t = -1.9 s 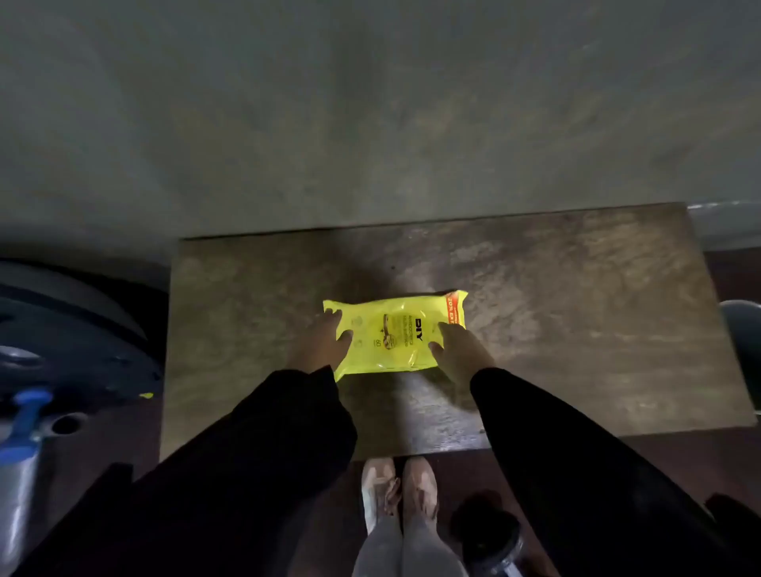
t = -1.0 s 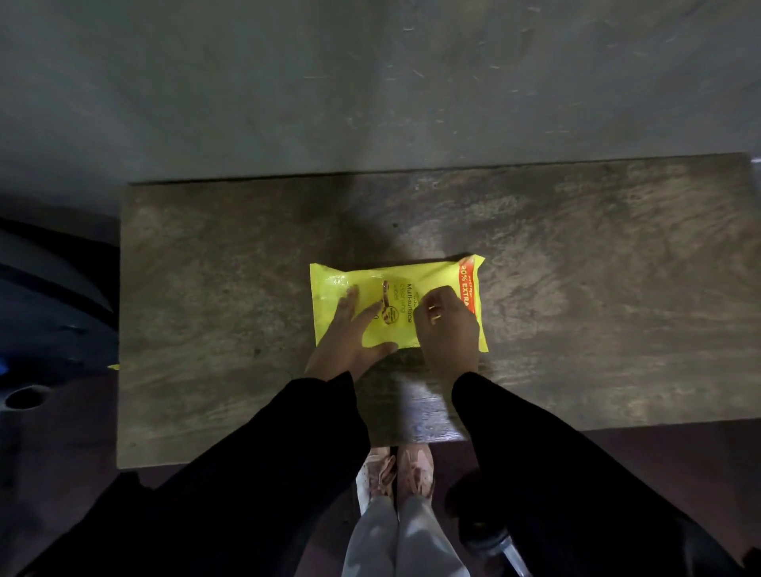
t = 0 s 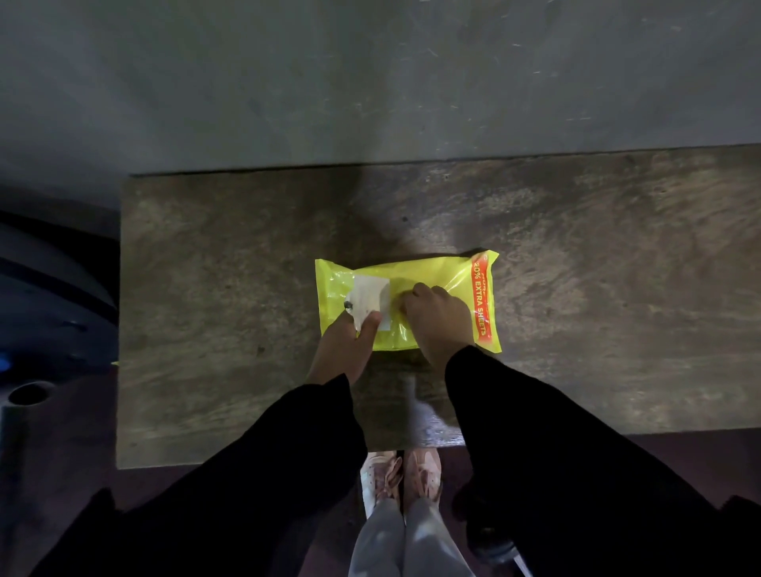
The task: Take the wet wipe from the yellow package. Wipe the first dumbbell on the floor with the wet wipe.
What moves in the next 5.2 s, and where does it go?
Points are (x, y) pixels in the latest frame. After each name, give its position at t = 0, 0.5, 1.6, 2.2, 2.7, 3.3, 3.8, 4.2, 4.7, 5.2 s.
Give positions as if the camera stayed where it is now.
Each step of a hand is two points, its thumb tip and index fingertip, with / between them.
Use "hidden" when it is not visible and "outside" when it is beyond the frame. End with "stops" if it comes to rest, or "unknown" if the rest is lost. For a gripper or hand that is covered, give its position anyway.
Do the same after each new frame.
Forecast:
white wet wipe: hidden hidden (488, 264) (438, 364) (422, 375) (428, 362) (429, 364) (445, 350) (591, 421) outside
left hand: (373, 306)/(363, 316) (371, 308)/(362, 318) (382, 307)/(362, 307) (437, 345)/(424, 280) (429, 362)/(394, 299) (418, 341)/(367, 306) (421, 353)/(370, 293) (399, 312)/(385, 278) (519, 382)/(513, 339) outside
right hand: (410, 293)/(402, 287) (413, 332)/(414, 323) (552, 245)/(551, 243) (449, 346)/(446, 330) (414, 346)/(414, 298) (444, 331)/(440, 292) (445, 332)/(439, 295) (476, 337)/(472, 330) (627, 440)/(622, 431) outside

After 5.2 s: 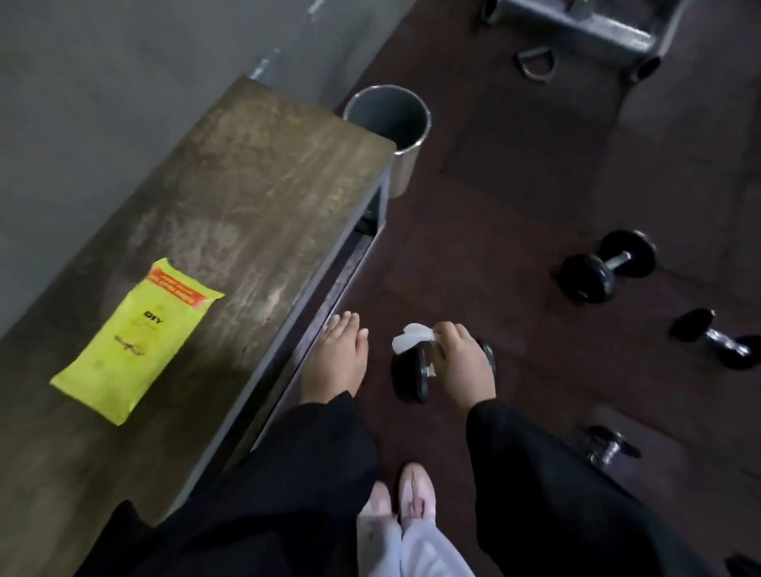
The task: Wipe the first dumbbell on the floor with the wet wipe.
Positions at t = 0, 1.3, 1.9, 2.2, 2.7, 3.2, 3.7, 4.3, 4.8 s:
white wet wipe: (414, 340) (447, 389) (432, 360) (429, 363) (429, 363) (427, 361) (427, 361) (438, 371) (428, 360)
black dumbbell with metal handle: (435, 370) (453, 371) stops
left hand: (359, 323)/(352, 301) (431, 360)/(416, 340) (422, 359)/(418, 341) (422, 359)/(418, 341) (421, 360)/(418, 341) (420, 357)/(418, 341) stops
right hand: (439, 339)/(439, 336) (453, 383)/(450, 389) (435, 368)/(435, 366) (432, 376)/(432, 369) (436, 370)/(432, 368) (431, 375)/(427, 366) (431, 380)/(427, 364) (449, 390)/(446, 371) (430, 382)/(427, 363)

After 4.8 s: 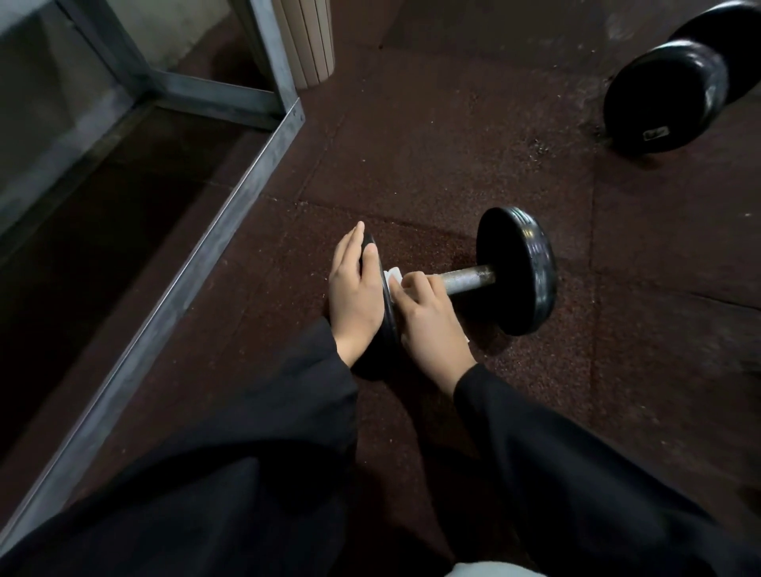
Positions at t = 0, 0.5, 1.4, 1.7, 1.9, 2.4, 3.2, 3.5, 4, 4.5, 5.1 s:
white wet wipe: (394, 276) (400, 278) (418, 275) (440, 269) (429, 296) (468, 290) (482, 264) (481, 261) (485, 267) (418, 277) (398, 270)
right hand: (407, 322)/(393, 281) (423, 305)/(408, 283) (440, 285)/(427, 272) (465, 304)/(455, 281) (437, 347)/(437, 300) (460, 349)/(471, 300) (482, 289)/(498, 261) (476, 277)/(501, 243) (475, 305)/(506, 258) (417, 277)/(419, 274) (405, 294)/(394, 287)

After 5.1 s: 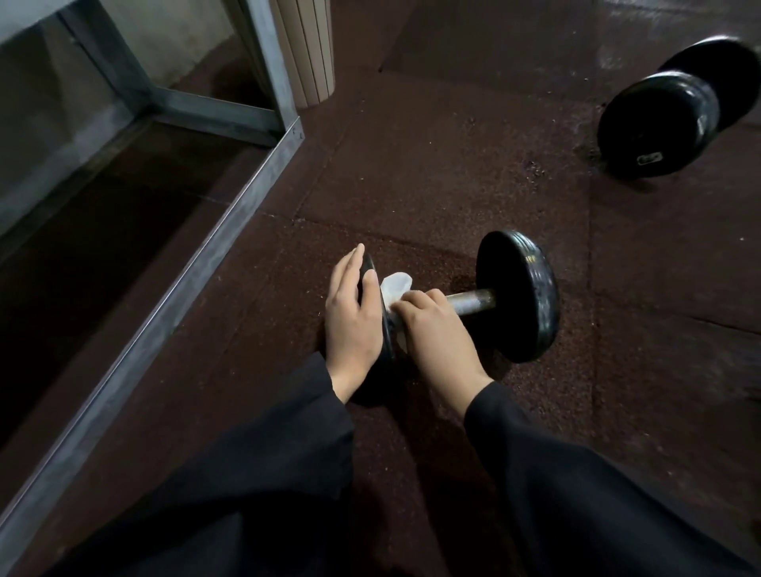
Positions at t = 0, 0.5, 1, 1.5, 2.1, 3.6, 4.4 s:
white wet wipe: (396, 289) (397, 293) (386, 297) (399, 290) (404, 307) (436, 297) (418, 300)
right hand: (403, 314)/(391, 307) (405, 309)/(397, 307) (391, 288)/(382, 294) (397, 340)/(394, 325) (422, 338)/(419, 329) (436, 301)/(444, 298) (426, 311)/(423, 299)

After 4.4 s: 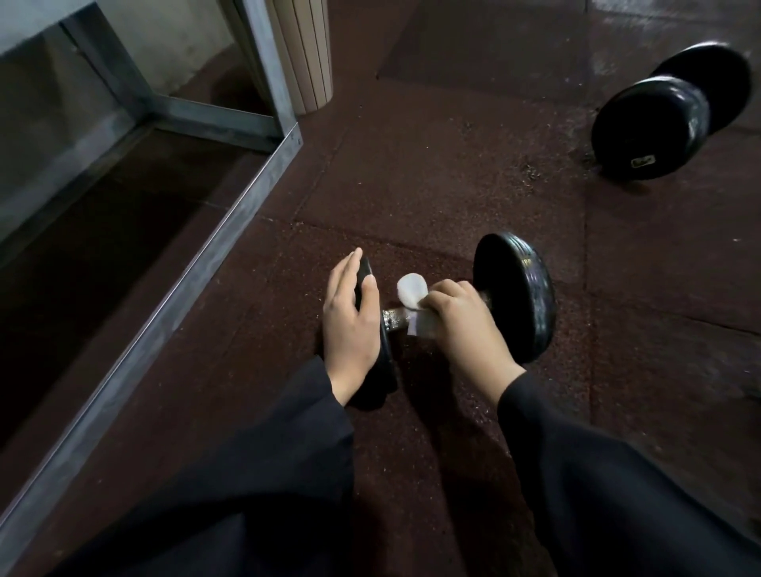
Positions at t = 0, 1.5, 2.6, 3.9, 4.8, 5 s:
white wet wipe: (415, 301) (424, 305) (453, 293) (453, 290) (455, 305) (443, 321)
black dumbbell with metal handle: (435, 312) (437, 310) (435, 312) (436, 314) (440, 331) (433, 347)
left hand: (363, 274)/(357, 247) (362, 273)/(356, 246) (363, 275)/(356, 247) (410, 337)/(341, 276) (385, 360)/(346, 288) (375, 368)/(332, 299)
right hand: (423, 312)/(420, 300) (442, 325)/(437, 318) (473, 306)/(469, 303) (467, 294)/(478, 285) (480, 305)/(480, 289) (472, 314)/(468, 302)

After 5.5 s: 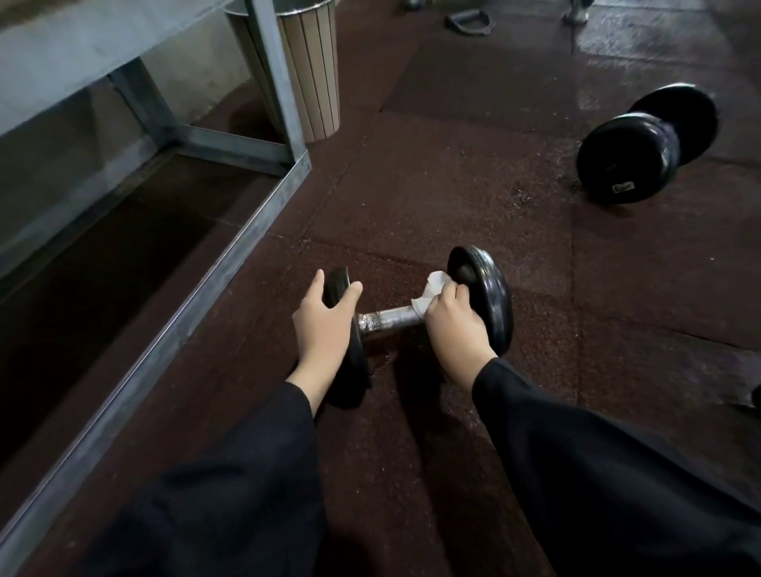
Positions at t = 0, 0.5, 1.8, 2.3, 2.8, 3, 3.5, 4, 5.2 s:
white wet wipe: (430, 293) (393, 287) (363, 305) (390, 303) (397, 313) (400, 312) (383, 305) (398, 296) (393, 327)
left hand: (357, 281)/(319, 262) (331, 271)/(321, 254) (332, 278)/(320, 258) stops
right hand: (442, 323)/(443, 329) (416, 302)/(416, 291) (368, 303)/(355, 295) (375, 335)/(366, 320) (384, 357)/(376, 330) (392, 349)/(380, 328) (389, 322)/(385, 321) (416, 306)/(408, 308) (396, 348)/(387, 322)

